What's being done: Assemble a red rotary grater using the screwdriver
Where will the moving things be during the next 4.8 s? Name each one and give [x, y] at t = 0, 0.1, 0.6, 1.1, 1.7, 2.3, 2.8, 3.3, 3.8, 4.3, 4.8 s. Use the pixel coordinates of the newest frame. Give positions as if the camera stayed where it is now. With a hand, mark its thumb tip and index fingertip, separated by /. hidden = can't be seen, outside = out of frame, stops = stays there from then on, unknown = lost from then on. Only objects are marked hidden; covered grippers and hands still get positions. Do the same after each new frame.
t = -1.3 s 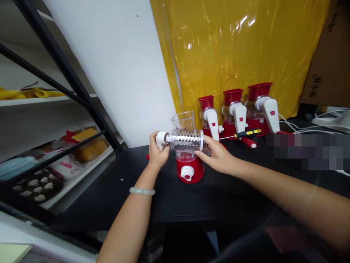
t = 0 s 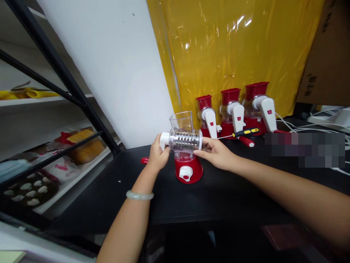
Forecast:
white crank handle with red grip: [163, 143] [164, 143] [163, 144] [164, 143] [164, 144] [163, 143] [163, 143] [164, 142] [162, 143] [163, 144] [162, 150]
left hand: [169, 147]/[169, 136] [169, 147]/[169, 137] [168, 149]/[168, 139] [172, 148]/[168, 137] [175, 147]/[169, 137] [173, 147]/[168, 137] [173, 146]/[168, 137] [173, 146]/[168, 137] [173, 146]/[168, 137] [174, 147]/[169, 136] [162, 177]/[157, 174]
right hand: [192, 153]/[186, 144] [192, 154]/[187, 145] [192, 154]/[189, 147] [192, 154]/[189, 148] [193, 153]/[188, 148] [193, 154]/[187, 147] [192, 155]/[187, 148] [190, 155]/[183, 148] [190, 156]/[184, 149] [193, 147]/[192, 147] [197, 145]/[196, 128]

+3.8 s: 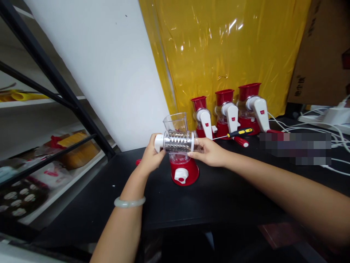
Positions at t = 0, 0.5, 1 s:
white crank handle with red grip: [157, 145] [159, 146] [157, 153]
left hand: [169, 149]/[164, 139] [169, 150]/[164, 139] [158, 180]/[152, 177]
right hand: [185, 158]/[180, 152] [189, 149]/[187, 149] [192, 146]/[191, 129]

